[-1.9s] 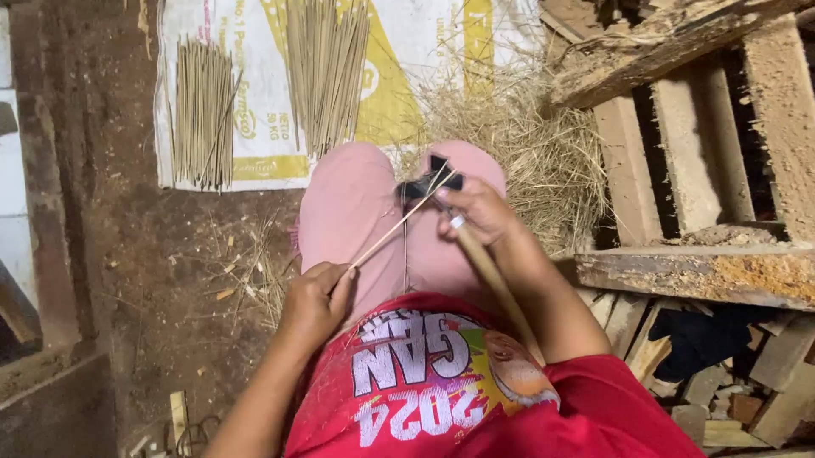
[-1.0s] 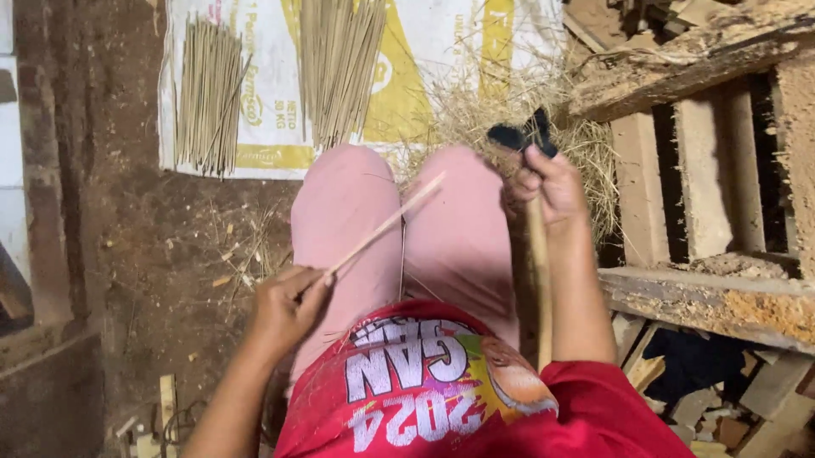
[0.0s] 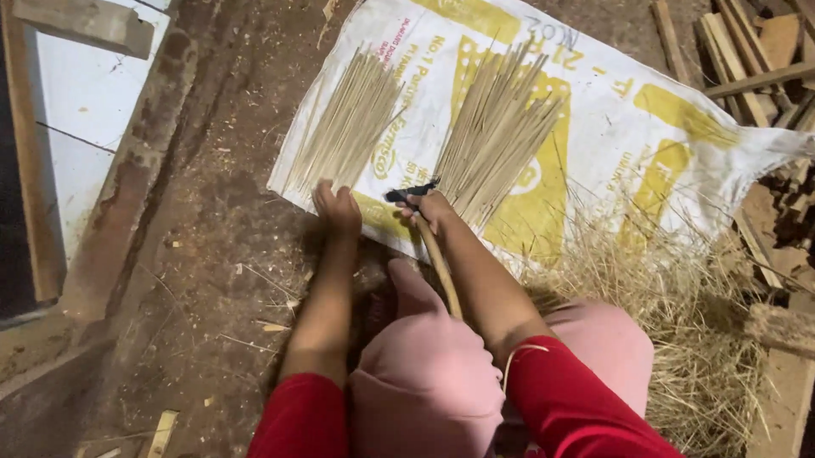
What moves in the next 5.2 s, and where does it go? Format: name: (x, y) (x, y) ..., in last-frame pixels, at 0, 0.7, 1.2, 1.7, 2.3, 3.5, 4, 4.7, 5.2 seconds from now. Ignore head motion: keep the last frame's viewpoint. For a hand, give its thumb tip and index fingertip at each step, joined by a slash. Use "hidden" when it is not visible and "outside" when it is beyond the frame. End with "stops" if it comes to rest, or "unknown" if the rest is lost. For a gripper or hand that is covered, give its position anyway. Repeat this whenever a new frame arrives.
knife with long wooden handle: (434, 254) (542, 302) (646, 408) outside outside outside outside outside outside
thin bamboo stick: hidden hidden (438, 184) (601, 377) (597, 393) (631, 363) (620, 399) (607, 423) (611, 417)
left hand: (349, 189)/(347, 191) (424, 186)/(418, 176) (418, 221)/(417, 218) (523, 426)/(527, 409) (508, 440)/(512, 430) (547, 419)/(543, 409) (534, 447)/(533, 439) outside outside
right hand: (407, 196)/(407, 193) (474, 240)/(468, 237) (621, 309)/(621, 299) (644, 369)/(645, 372) (724, 384)/(721, 372) (687, 404)/(677, 376) (697, 396)/(701, 368) outside outside

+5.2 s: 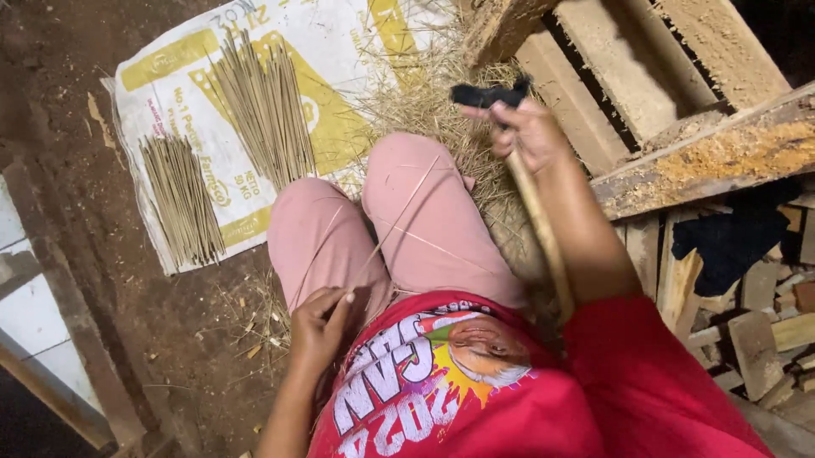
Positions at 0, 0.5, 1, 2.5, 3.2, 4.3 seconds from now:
knife with long wooden handle: (534, 205) (516, 228) (512, 239) (487, 265) (514, 229) (448, 296)
thin bamboo stick: (393, 224) (409, 219) (410, 212) stops
left hand: (351, 299)/(356, 296) (360, 289)/(364, 288) (362, 282)/(362, 278) (364, 276)/(365, 271) (358, 283)/(356, 278) (361, 261)/(361, 262)
right hand: (499, 106)/(492, 98) (470, 139)/(463, 132) (455, 157)/(453, 149) (415, 184)/(408, 157) (466, 140)/(486, 139) (385, 248)/(382, 239)

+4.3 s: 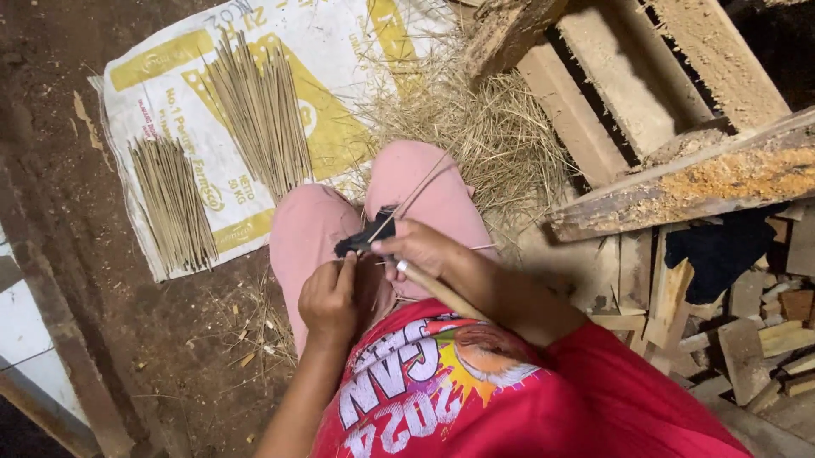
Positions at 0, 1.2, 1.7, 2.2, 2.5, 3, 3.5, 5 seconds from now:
knife with long wooden handle: (442, 293) (432, 289) (475, 264) (457, 268) (477, 257) (470, 260) (480, 255) (453, 299)
thin bamboo stick: (401, 207) (352, 272) (214, 281) (353, 224) (381, 212) (386, 211) (395, 216) (394, 227)
left hand: (352, 259)/(352, 261) (369, 274)/(373, 276) (200, 283)/(222, 256) (316, 262)/(332, 245) (318, 285)/(316, 261) (349, 279)/(349, 271) (356, 281)/(354, 274) (365, 289)/(372, 280)
right hand: (377, 245)/(373, 236) (385, 263)/(383, 257) (424, 198)/(416, 175) (391, 195)/(387, 195) (418, 182)/(423, 182) (394, 188)/(392, 148) (416, 182)/(413, 169) (381, 253)/(378, 241)

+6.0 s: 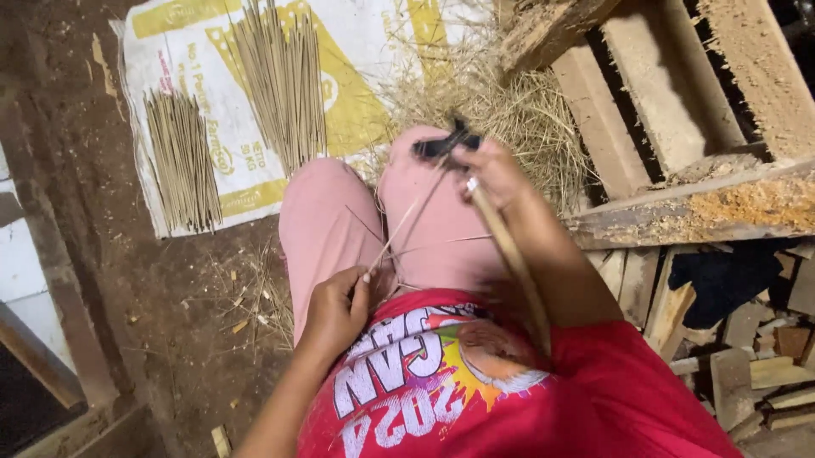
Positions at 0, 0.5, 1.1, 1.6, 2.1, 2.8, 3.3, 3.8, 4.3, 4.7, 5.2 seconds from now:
knife with long wooden handle: (503, 238) (498, 242) (457, 306) (467, 280) (481, 274) (456, 296) (500, 264) (473, 291) (515, 241) (502, 255) (462, 282)
thin bamboo stick: (406, 216) (408, 211) (409, 220) (371, 254) (372, 258) (374, 257) (289, 324) (401, 223) (412, 219) (409, 220) (407, 206)
left hand: (366, 281)/(373, 274) (363, 284)/(380, 268) (366, 287)/(386, 275) (363, 272)/(371, 270) (368, 270)/(367, 267) (371, 267)/(370, 266) (302, 276)/(295, 262) (362, 286)/(376, 290) (361, 291)/(366, 288) (362, 284)/(366, 283) (367, 263)/(366, 260)
right hand: (457, 148)/(459, 148) (451, 148)/(452, 143) (394, 264)/(389, 259) (395, 220)/(392, 204) (419, 198)/(416, 191) (394, 246)/(393, 238) (530, 134)/(438, 163) (408, 214)/(412, 222) (480, 146)/(478, 143) (444, 174)/(441, 165) (401, 226)/(395, 221)

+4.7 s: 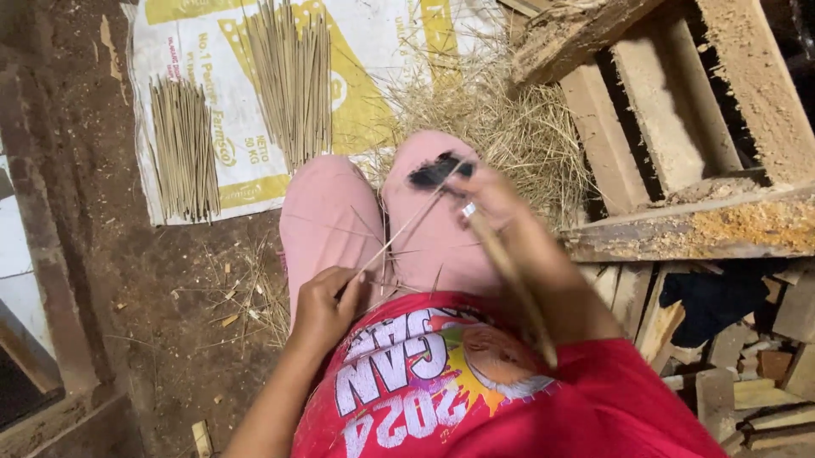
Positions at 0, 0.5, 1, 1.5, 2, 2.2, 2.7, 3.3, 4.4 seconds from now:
knife with long wooden handle: (500, 258) (459, 283) (493, 252) (459, 199) (314, 200) (299, 192) (308, 176) (451, 170) (436, 224)
thin bamboo stick: (411, 218) (410, 204) (383, 237) (165, 221) (199, 177) hidden hidden hidden hidden
left hand: (361, 279)/(365, 278) (366, 259)/(366, 256) (322, 301)/(326, 296) (176, 271)/(170, 259) (209, 212)/(205, 208) (198, 195)/(202, 199) (183, 168)/(166, 157) (282, 137)/(273, 132) (294, 246)/(298, 232)
right hand: (449, 175)/(446, 166) (401, 224)/(396, 219) (453, 172)/(450, 176) (403, 102)/(404, 100) (239, 155)/(242, 157) (239, 156)/(242, 157) (249, 127)/(254, 131) (417, 92)/(418, 91) (381, 134)/(382, 133)

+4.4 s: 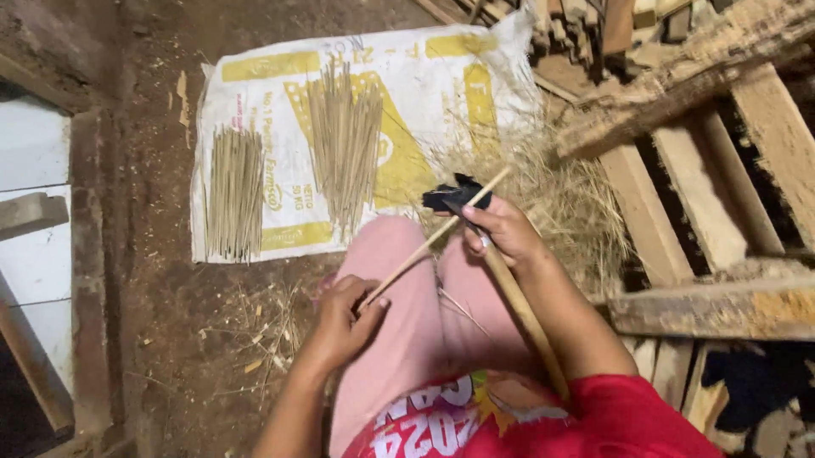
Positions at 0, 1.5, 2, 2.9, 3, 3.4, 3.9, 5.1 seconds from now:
knife with long wooden handle: (514, 295) (509, 351) (550, 338) (594, 307) (573, 328) (573, 324) (532, 340) (597, 311)
thin bamboo stick: (434, 237) (468, 258) (462, 263) (466, 271) (467, 267) (471, 266) (472, 260) (466, 279)
left hand: (377, 305)/(380, 291) (416, 325)/(421, 326) (415, 333)/(423, 335) (407, 331)/(405, 328) (411, 326)/(410, 322) (412, 328)/(408, 325) (414, 314)/(411, 315) (406, 335)/(409, 335)
right hand: (467, 208)/(466, 207) (453, 275)/(446, 267) (502, 244)/(499, 237) (572, 204)/(573, 203) (529, 224)/(537, 224) (528, 229)/(525, 223) (478, 260)/(478, 253) (584, 206)/(580, 203)

